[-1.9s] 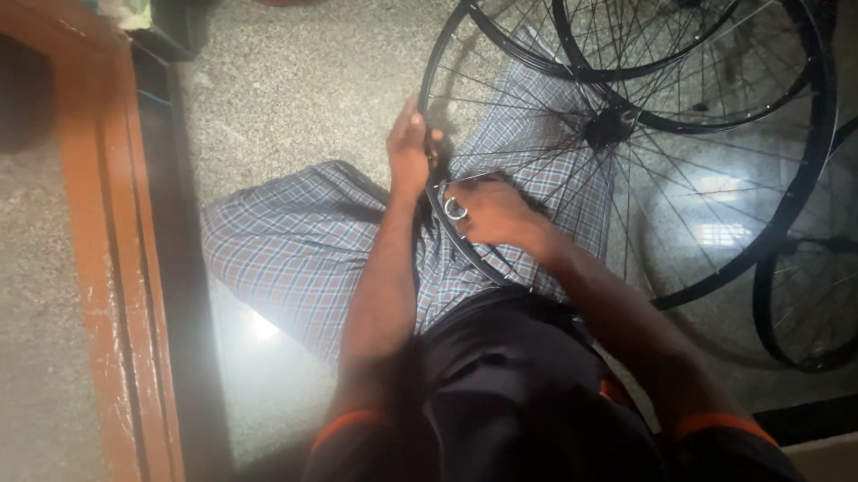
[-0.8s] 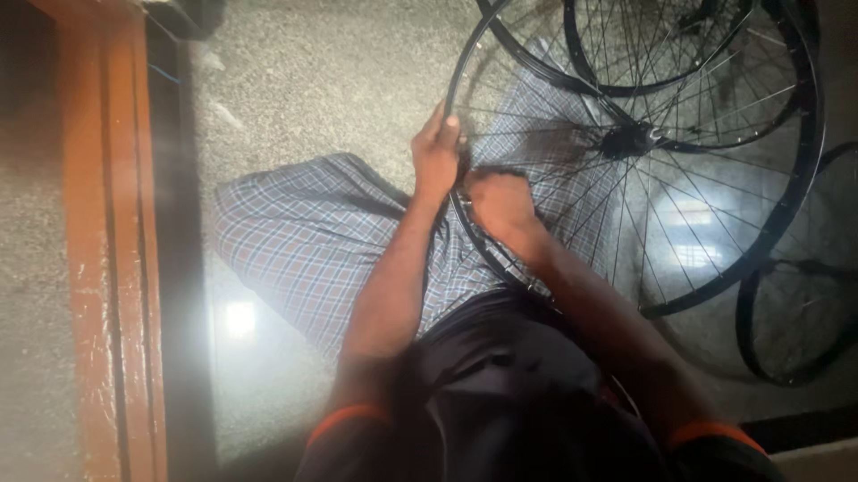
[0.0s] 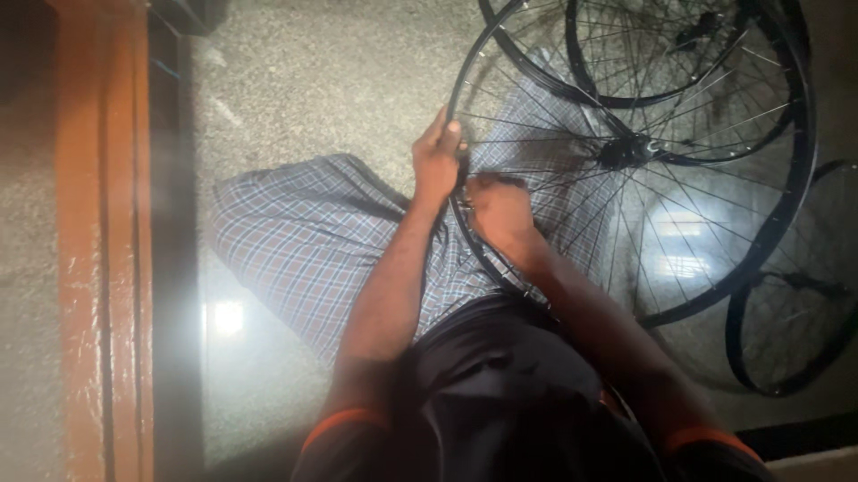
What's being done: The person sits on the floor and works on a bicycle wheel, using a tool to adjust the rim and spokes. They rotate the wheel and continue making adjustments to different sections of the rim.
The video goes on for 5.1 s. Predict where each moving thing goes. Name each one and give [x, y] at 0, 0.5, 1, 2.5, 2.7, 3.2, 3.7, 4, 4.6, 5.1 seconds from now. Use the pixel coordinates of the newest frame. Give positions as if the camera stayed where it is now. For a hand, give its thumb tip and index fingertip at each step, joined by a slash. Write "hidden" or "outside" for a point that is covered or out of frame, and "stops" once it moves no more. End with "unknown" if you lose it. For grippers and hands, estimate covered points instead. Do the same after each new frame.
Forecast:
right hand: [473, 208]/[473, 188] [466, 205]/[471, 190] [467, 214]/[467, 207] [458, 207]/[458, 193] [461, 198]/[464, 179] [464, 195]/[465, 183] [463, 196]/[455, 167] [463, 205]/[462, 175] [466, 205]/[461, 178] [463, 187]/[459, 178]

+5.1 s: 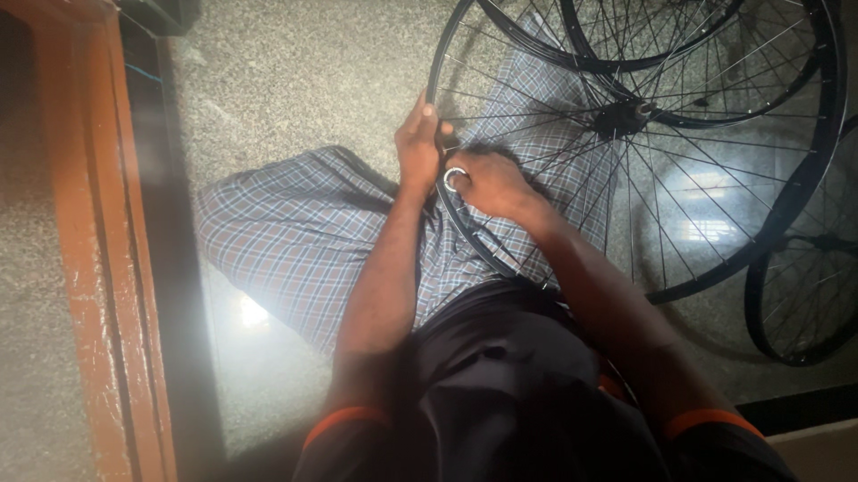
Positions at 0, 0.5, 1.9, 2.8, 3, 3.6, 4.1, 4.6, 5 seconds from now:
small round metal spoke wrench: [456, 179] [456, 180] [462, 201] [470, 171] [448, 172] stops
right hand: [456, 178]/[453, 168] [455, 182]/[451, 166] [468, 211]/[471, 202] [477, 179]/[473, 176] [462, 170]/[453, 163] [457, 174]/[451, 161] [452, 187]/[445, 163] [454, 180]/[448, 157] [456, 169]/[450, 148]

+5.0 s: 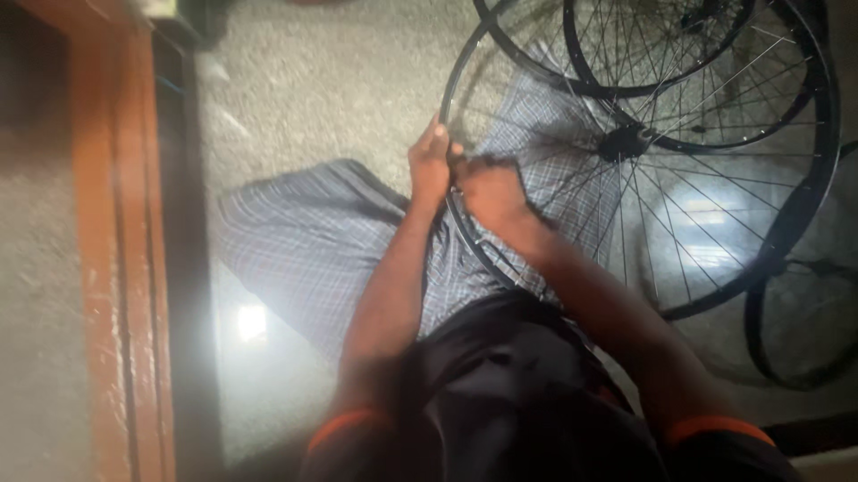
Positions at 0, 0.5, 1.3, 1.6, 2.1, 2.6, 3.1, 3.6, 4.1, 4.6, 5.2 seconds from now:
black spoked bicycle wheel: [623, 143] [624, 143] [754, 34] outside outside outside outside outside [621, 35] [597, 57] [591, 56]
small round metal spoke wrench: [457, 187] [489, 181] [557, 146] [563, 97] [546, 50] [541, 29] [547, 22] [559, 32] [535, 45] [511, 97] [513, 99]
left hand: [441, 126]/[441, 107] [439, 130]/[444, 117] [447, 105]/[365, 35] [637, 92]/outside [612, 117]/outside [614, 108]/outside [659, 106]/outside [719, 133]/outside [622, 188]/[584, 105] [596, 260]/[582, 164] [586, 254]/[578, 185]
right hand: [466, 182]/[461, 161] [498, 203]/[493, 190] [572, 152]/[578, 140] [556, 101]/[568, 82] [535, 49]/[550, 30] [527, 36]/[545, 14] [537, 28]/outside [562, 56]/[557, 33] [532, 68]/[537, 40] [533, 101]/[519, 80] [536, 104]/[517, 86]

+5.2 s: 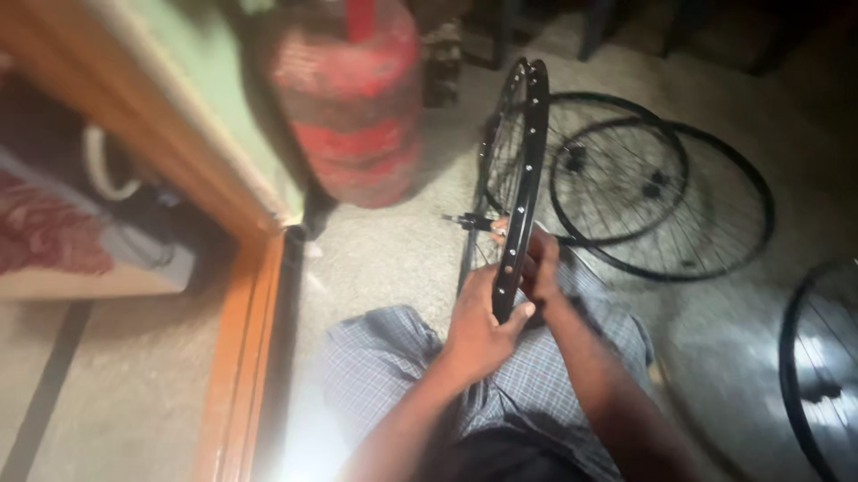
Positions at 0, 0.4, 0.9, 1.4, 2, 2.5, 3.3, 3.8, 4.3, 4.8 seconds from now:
black spoked bicycle wheel: [507, 214] [490, 212] [492, 221] [488, 218] [482, 206] [497, 214] [474, 241] [490, 231] [498, 233] [505, 232]
small round metal spoke wrench: [499, 237] hidden hidden hidden [486, 224] [510, 223] [479, 256] [501, 237] [504, 228] [510, 224]
left hand: [531, 310]/[515, 271] [520, 296]/[498, 263] [521, 290]/[501, 260] [521, 295]/[498, 258] [289, 411]/[275, 405] [502, 298]/[470, 242] [503, 298]/[451, 240] [523, 290]/[486, 226] [525, 272]/[492, 207] [536, 268]/[500, 199]
right hand: [511, 238]/[501, 230] [497, 233]/[493, 227] [520, 213]/[502, 214] [501, 232]/[497, 224] [484, 229]/[483, 218] [500, 225]/[497, 213] [476, 255]/[469, 243] [499, 248]/[495, 230] [503, 230]/[490, 219] [506, 231]/[498, 217]

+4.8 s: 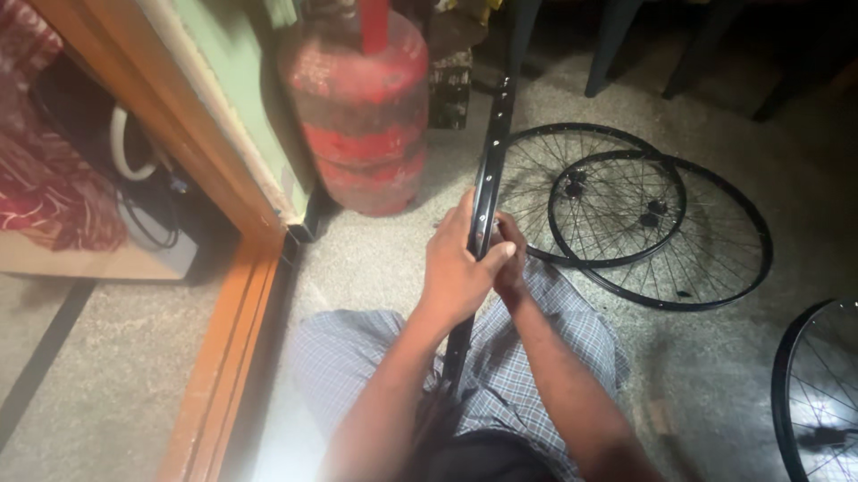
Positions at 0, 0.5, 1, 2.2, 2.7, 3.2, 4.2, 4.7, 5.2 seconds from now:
small round metal spoke wrench: [496, 225] hidden hidden hidden hidden hidden [511, 232] [488, 257] hidden
left hand: [509, 254]/[480, 187] [502, 254]/[473, 188] [502, 256]/[469, 188] [502, 287]/[483, 243] [508, 297]/[484, 244] [511, 317]/[489, 274] [505, 278]/[471, 226] [508, 282]/[461, 219] [511, 285]/[474, 220]
right hand: [492, 230]/[486, 217] [494, 228]/[484, 216] [492, 227]/[487, 213] [492, 222]/[481, 219] [496, 229]/[485, 227] [499, 240]/[485, 235] [503, 241]/[507, 228] [485, 256]/[472, 243] [486, 267]/[477, 244]

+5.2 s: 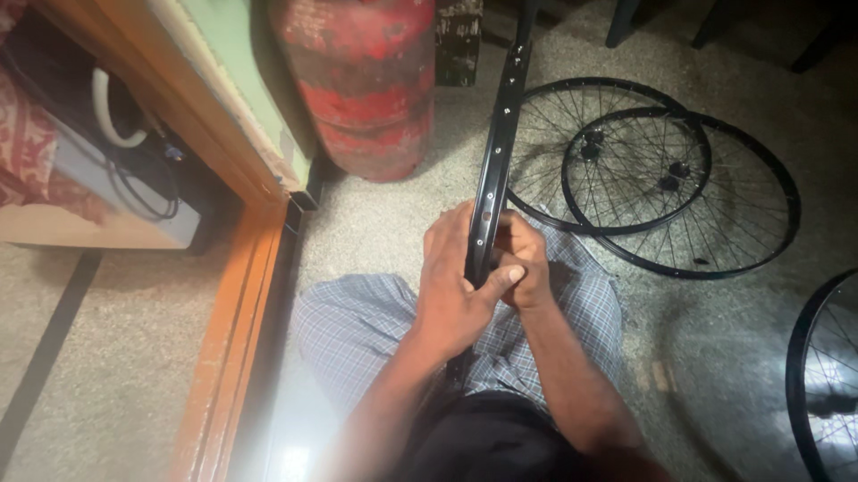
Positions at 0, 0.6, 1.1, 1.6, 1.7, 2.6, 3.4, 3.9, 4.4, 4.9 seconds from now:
black spoked bicycle wheel: [487, 214] [488, 212] [484, 214] [480, 216] [477, 225] [487, 219] [477, 219] [467, 213] [475, 222] [481, 210]
small round metal spoke wrench: hidden hidden hidden [490, 281] [490, 279] hidden hidden [486, 236] hidden hidden
left hand: [521, 275]/[482, 204] [518, 270]/[472, 200] [514, 274]/[469, 202] [502, 303]/[474, 244] [496, 297]/[474, 238] [521, 281]/[475, 213] [509, 304]/[452, 229] [499, 257]/[463, 192] [503, 270]/[458, 202] [511, 271]/[461, 205]
right hand: [494, 250]/[485, 225] [470, 242]/[479, 232] [490, 245]/[490, 237] [489, 287]/[491, 275] [487, 280]/[490, 268] [478, 250]/[477, 242] [470, 259]/[465, 239] [493, 242]/[497, 237] [484, 244]/[470, 233] [483, 223]/[470, 218]

